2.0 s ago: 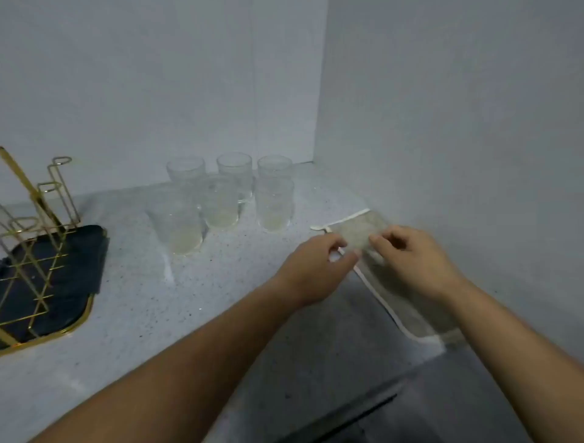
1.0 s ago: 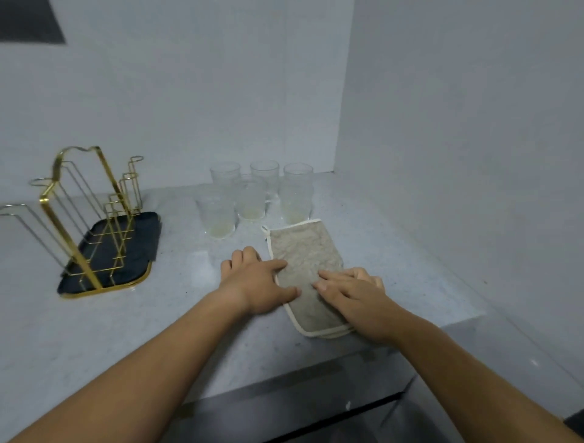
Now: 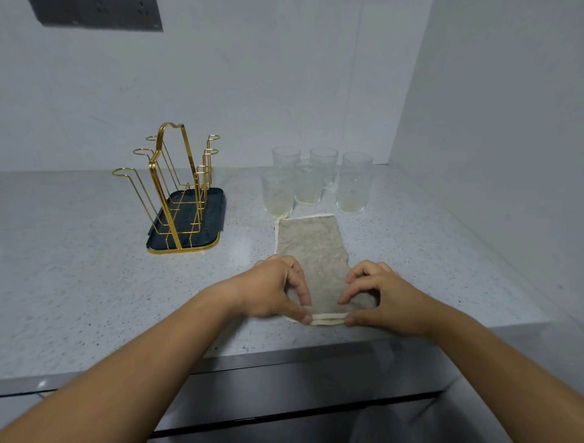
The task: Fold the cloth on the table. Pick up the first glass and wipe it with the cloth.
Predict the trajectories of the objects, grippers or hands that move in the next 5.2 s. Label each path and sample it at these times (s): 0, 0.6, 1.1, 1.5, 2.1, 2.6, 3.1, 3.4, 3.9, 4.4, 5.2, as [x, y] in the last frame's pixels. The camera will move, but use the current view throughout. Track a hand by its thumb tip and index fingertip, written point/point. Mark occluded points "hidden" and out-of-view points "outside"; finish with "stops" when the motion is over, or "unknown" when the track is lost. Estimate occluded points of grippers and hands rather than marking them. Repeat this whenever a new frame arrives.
grey cloth with pale trim: [315, 267] [315, 253] [311, 245] [312, 254] [327, 247] [335, 212] [297, 197] [307, 182] [308, 208] [319, 198] [317, 213]
clear patterned glass: [277, 194] [277, 194] [277, 194] [277, 194] [278, 193] [279, 194] [270, 205] [283, 214] [278, 203] [289, 214] [286, 204]
left hand: [315, 324]/[313, 309] [306, 244]/[300, 253] [299, 222]/[278, 227] [298, 234]/[280, 234] [295, 198]/[259, 180] [293, 196]/[273, 183] [281, 186]/[270, 190] [285, 196]/[288, 202] [288, 184]/[288, 191] [305, 199]/[294, 204] [294, 181]/[285, 193]
right hand: [339, 323]/[335, 304] [331, 242]/[331, 247] [323, 213]/[328, 220] [317, 231]/[331, 230] [331, 218]/[325, 221] [352, 190]/[343, 188] [285, 213]/[294, 175] [296, 191]/[298, 168] [294, 220]/[280, 221] [310, 203]/[290, 217] [303, 223]/[293, 241]

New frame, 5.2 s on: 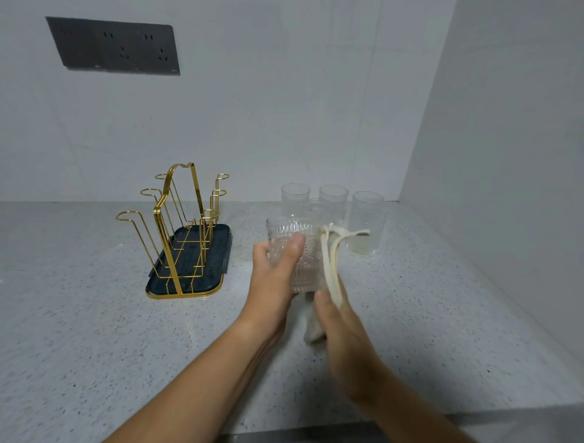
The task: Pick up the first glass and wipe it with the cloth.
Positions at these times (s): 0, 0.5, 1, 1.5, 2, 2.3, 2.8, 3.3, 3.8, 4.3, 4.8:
grey cloth with pale trim: [328, 274] [339, 264] [348, 259] [351, 245] [341, 261] [353, 246] [345, 282] [340, 234] [338, 268] [351, 278] [349, 284]
clear patterned glass: [295, 255] [304, 260] [315, 255] [320, 264] [308, 246] [322, 264] [316, 255] [316, 269] [307, 294] [303, 279] [303, 279]
left hand: [304, 235]/[293, 242] [324, 244]/[305, 252] [314, 236]/[312, 245] [325, 247]/[328, 245] [321, 221]/[298, 231] [333, 250]/[329, 243] [343, 254]/[328, 233] [337, 286]/[329, 250] [324, 299]/[328, 269] [303, 271]/[298, 259] [302, 273]/[306, 263]
right hand: [313, 284]/[301, 301] [331, 255]/[313, 281] [339, 246]/[314, 256] [351, 240]/[316, 244] [337, 261]/[328, 278] [355, 239]/[319, 244] [366, 251]/[327, 244] [343, 236]/[324, 233] [328, 289]/[322, 265] [343, 247]/[335, 243] [335, 248]/[324, 268]

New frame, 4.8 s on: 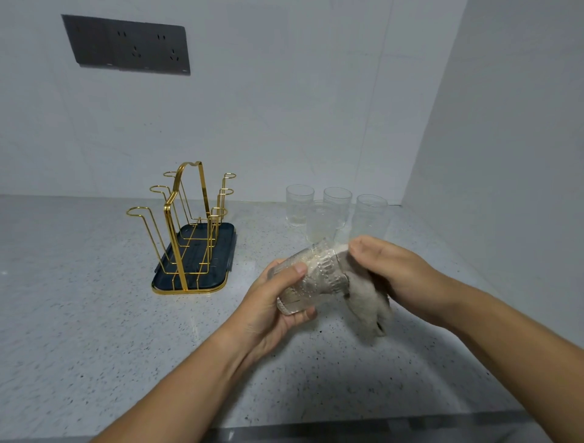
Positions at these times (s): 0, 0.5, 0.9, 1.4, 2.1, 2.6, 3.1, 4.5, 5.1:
grey cloth with pale trim: [356, 283] [337, 282] [328, 286] [319, 284] [321, 277] [349, 305] [359, 294] [348, 294] [348, 289]
clear patterned glass: [309, 278] [314, 281] [319, 287] [314, 284] [316, 280] [314, 283] [323, 272] [317, 276] [302, 283]
left hand: [310, 272]/[312, 263] [318, 262]/[323, 267] [307, 252]/[321, 266] [306, 253]/[318, 273] [303, 242]/[324, 268] [310, 250]/[301, 265] [320, 251]/[308, 250] [303, 238]/[305, 265] [291, 258]/[312, 274]
right hand: [343, 247]/[331, 266] [320, 314]/[301, 293] [312, 320]/[291, 302] [301, 342]/[285, 312] [306, 291]/[305, 318] [325, 265]/[296, 284] [334, 236]/[299, 259] [337, 241]/[304, 293] [338, 287]/[326, 273]

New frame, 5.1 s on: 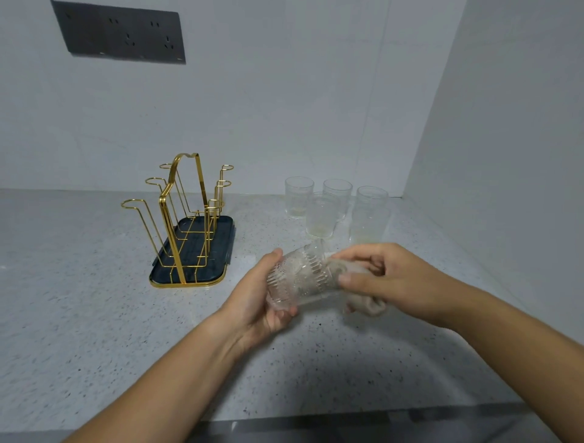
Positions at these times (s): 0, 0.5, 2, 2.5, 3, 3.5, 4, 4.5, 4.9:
grey cloth with pale trim: [347, 281] [335, 266] [339, 278] [342, 272] [354, 280] [360, 283] [350, 289] [361, 290] [378, 236]
clear patterned glass: [301, 276] [302, 262] [316, 272] [322, 265] [323, 270] [332, 278] [332, 285] [331, 285] [326, 286]
left hand: [289, 250]/[311, 267] [278, 238]/[301, 257] [304, 246]/[335, 274] [297, 237]/[315, 266] [309, 233]/[306, 260] [323, 243]/[324, 263] [316, 246]/[331, 289] [328, 256]/[355, 283] [329, 306]/[346, 288]
right hand: [337, 279]/[325, 265] [348, 277]/[326, 233] [329, 270]/[324, 270] [333, 264]/[326, 266] [355, 249]/[329, 283] [355, 249]/[336, 282] [337, 281]/[337, 303] [348, 267]/[342, 287] [403, 213]/[374, 223]

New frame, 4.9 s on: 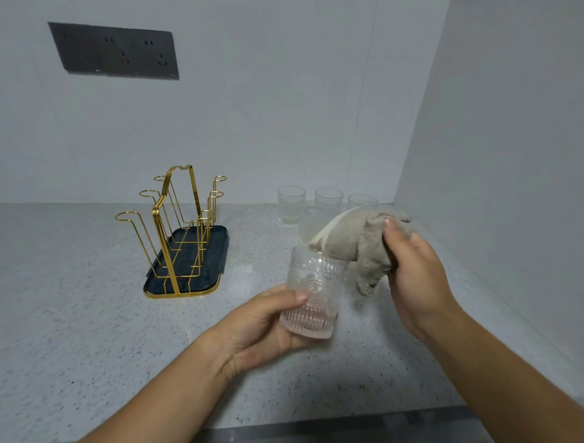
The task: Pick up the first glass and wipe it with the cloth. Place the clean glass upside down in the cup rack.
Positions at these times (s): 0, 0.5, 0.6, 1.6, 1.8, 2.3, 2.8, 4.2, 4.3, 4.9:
grey cloth with pale trim: [363, 242] [317, 285] [328, 275] [329, 302] [324, 309] [321, 299] [323, 298] [347, 297] stops
clear patterned glass: [314, 292] [284, 247] [294, 249] [285, 247] [297, 247] [289, 256] [283, 250] [277, 272] [275, 260] [252, 151]
left hand: [316, 311]/[334, 293] [311, 266]/[294, 238] [319, 268]/[299, 239] [318, 247]/[291, 225] [326, 255]/[302, 230] [319, 266]/[293, 246] [316, 263]/[295, 247] [298, 272]/[286, 256] [293, 259]/[284, 242] [229, 128]/[192, 116]
right hand: [386, 220]/[359, 230] [344, 253]/[303, 247] [340, 243]/[298, 242] [335, 256]/[345, 243] [331, 262]/[321, 262] [339, 272]/[302, 270] [343, 265]/[318, 266] [322, 265]/[313, 278] [308, 257]/[284, 268] [267, 146]/[260, 147]

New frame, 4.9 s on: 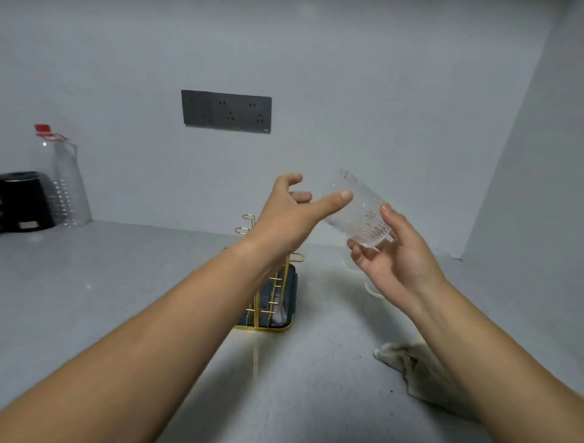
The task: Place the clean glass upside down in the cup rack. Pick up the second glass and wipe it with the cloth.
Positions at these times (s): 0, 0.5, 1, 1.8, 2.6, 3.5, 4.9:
grey cloth with pale trim: [431, 376] [431, 376] [431, 376] [431, 376] [431, 376] [431, 376] [415, 377]
clear patterned glass: [359, 209] [272, 165] [233, 174] [243, 215] [245, 229] [264, 234] [264, 234]
clear patterned glass: [381, 276] [381, 276] [381, 276] [381, 276] [381, 276] [381, 276] [371, 296]
left hand: [353, 193]/[307, 175] [277, 155]/[272, 145] [249, 176]/[244, 171] [252, 219]/[249, 203] [250, 237]/[246, 218] [401, 268]/[375, 240] [391, 293]/[377, 282]
right hand: [375, 207]/[367, 207] [284, 147]/[285, 157] [232, 160]/[248, 154] [251, 185]/[253, 198] [262, 179]/[260, 201] [432, 272]/[419, 280] [415, 327]/[406, 331]

